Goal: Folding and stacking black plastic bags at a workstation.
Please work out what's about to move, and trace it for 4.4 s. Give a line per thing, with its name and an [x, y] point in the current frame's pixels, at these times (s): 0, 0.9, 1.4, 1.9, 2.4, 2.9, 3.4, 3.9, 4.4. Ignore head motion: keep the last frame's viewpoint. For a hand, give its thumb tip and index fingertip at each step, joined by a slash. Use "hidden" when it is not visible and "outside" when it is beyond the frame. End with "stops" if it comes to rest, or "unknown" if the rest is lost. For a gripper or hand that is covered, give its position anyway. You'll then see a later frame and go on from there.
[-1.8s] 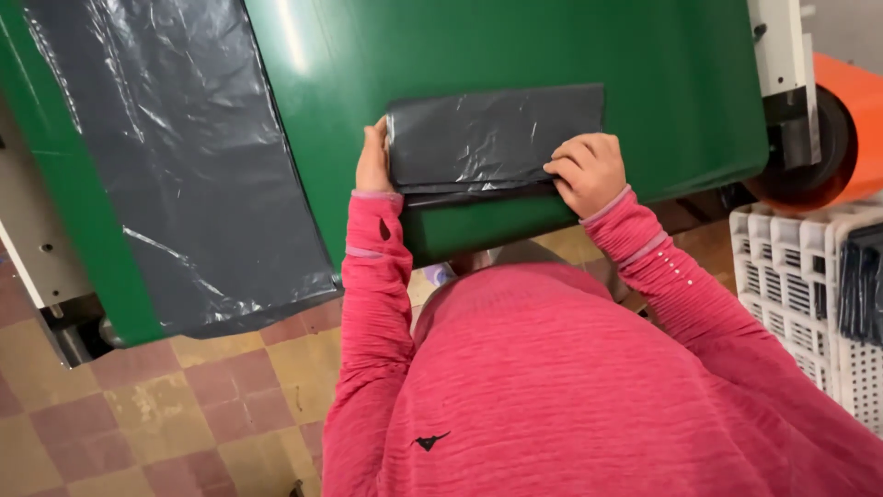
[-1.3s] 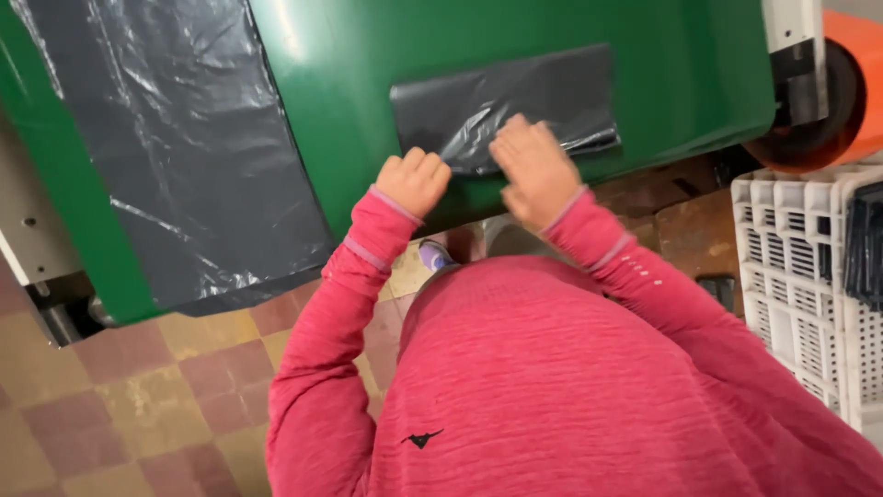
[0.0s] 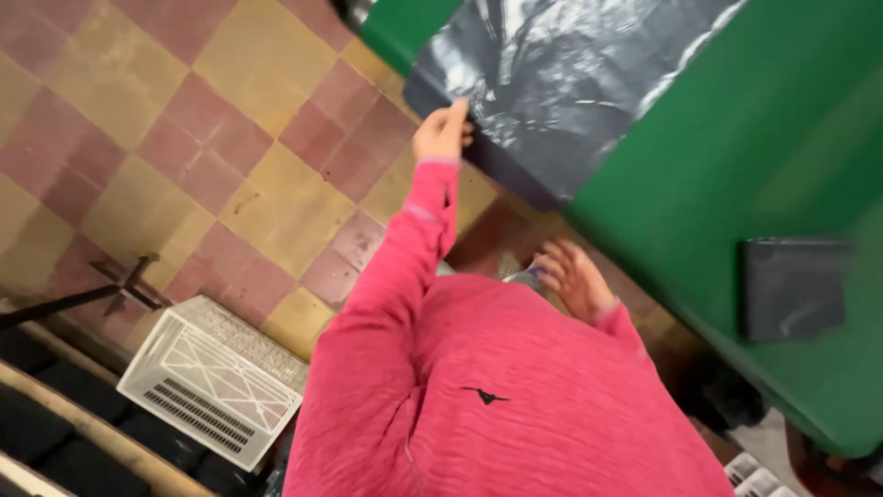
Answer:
black plastic bag: [793, 289] [793, 289] [793, 289] [793, 289] [793, 289] [793, 289] [793, 289] [793, 289] [766, 281]
black plastic bag: [566, 76] [575, 74] [607, 27] outside outside outside outside outside outside
left hand: [462, 102]/[464, 113] [404, 76]/[423, 86] outside outside outside outside outside outside [526, 20]/outside
right hand: [582, 257]/[558, 239] [582, 183]/[573, 179] [719, 112]/[705, 117] outside outside [636, 74]/[644, 52] [621, 49]/[649, 14] [678, 45]/[723, 4] [774, 294]/[827, 288]

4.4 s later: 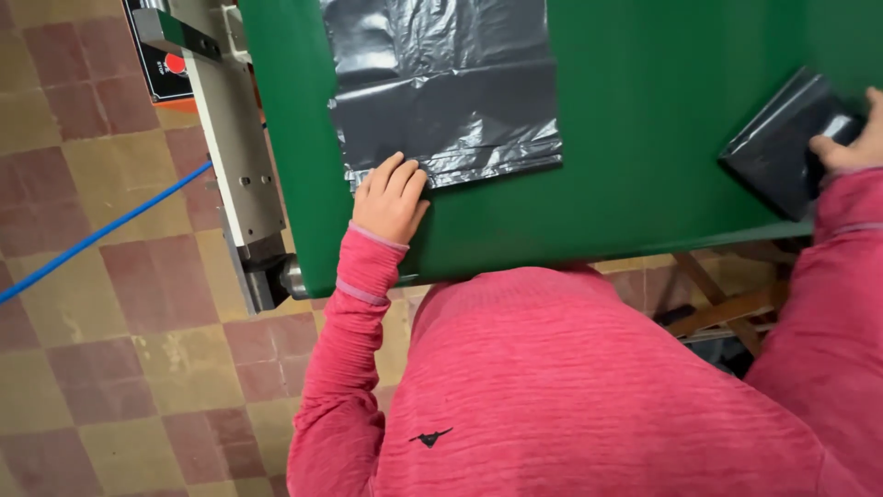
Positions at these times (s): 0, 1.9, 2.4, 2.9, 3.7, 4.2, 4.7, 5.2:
black plastic bag: [792, 144] outside outside outside outside outside outside hidden
black plastic bag: [444, 83] [458, 101] [578, 95] [630, 78] [697, 56] stops
black plastic bag: hidden [691, 280] [691, 280] [691, 280] [495, 309] [425, 389] [436, 344] [445, 319]
left hand: [423, 202]/[421, 170] outside [600, 10]/[604, 2] [756, 66]/[767, 49] [412, 244]/[407, 227] [439, 310]/[439, 302] [428, 321]/[427, 318] [389, 278]/[387, 287]
right hand: [811, 136]/[856, 95] outside unknown

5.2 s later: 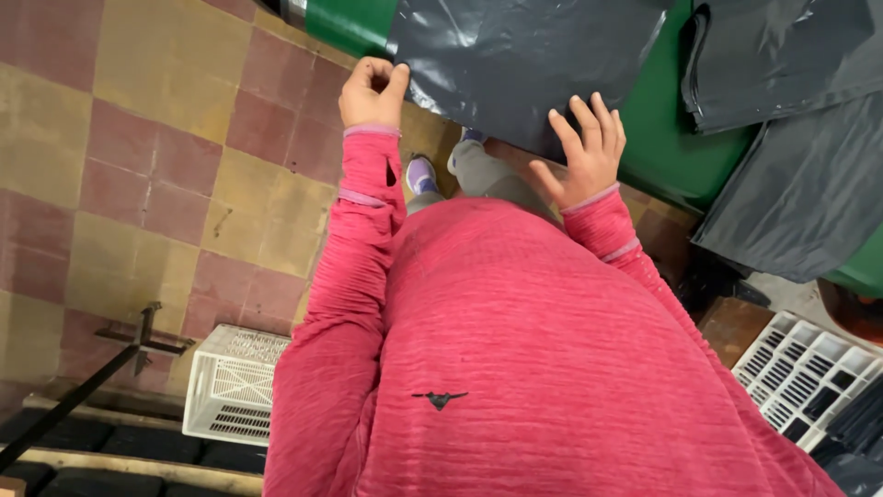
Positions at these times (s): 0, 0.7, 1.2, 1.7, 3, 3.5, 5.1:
black plastic bag: [524, 62] [526, 40] [563, 1] outside outside outside outside
left hand: [404, 66]/[394, 78] [394, 69]/[379, 72] [396, 118]/[378, 129] outside outside [486, 12]/outside outside
right hand: [532, 162]/[553, 114] [526, 148]/[549, 105] [599, 178]/[589, 157] outside [588, 42]/[585, 25] outside unknown

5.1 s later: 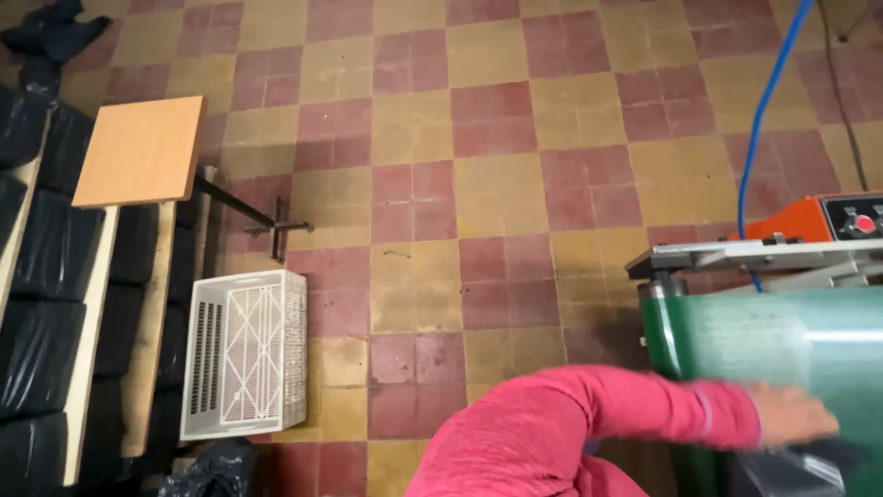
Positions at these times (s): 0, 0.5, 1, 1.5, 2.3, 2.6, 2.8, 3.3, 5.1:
black plastic bag: [797, 469] [758, 374] [768, 372] stops
left hand: [807, 433]/[829, 430] [775, 355]/[807, 338] outside outside outside outside outside outside outside

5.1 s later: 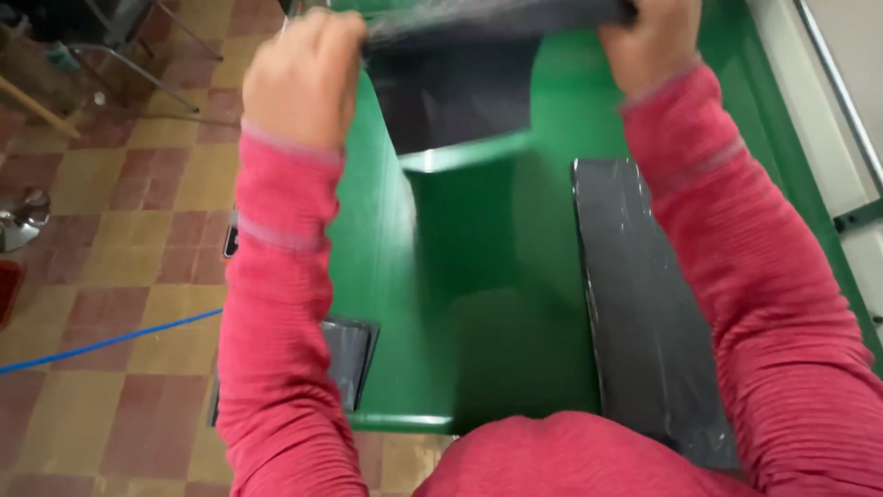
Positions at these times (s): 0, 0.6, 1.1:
black plastic bag: [462, 76] [475, 303] [485, 339]
left hand: [348, 54]/[354, 40] [449, 399]/[451, 383] [454, 409]/[453, 377]

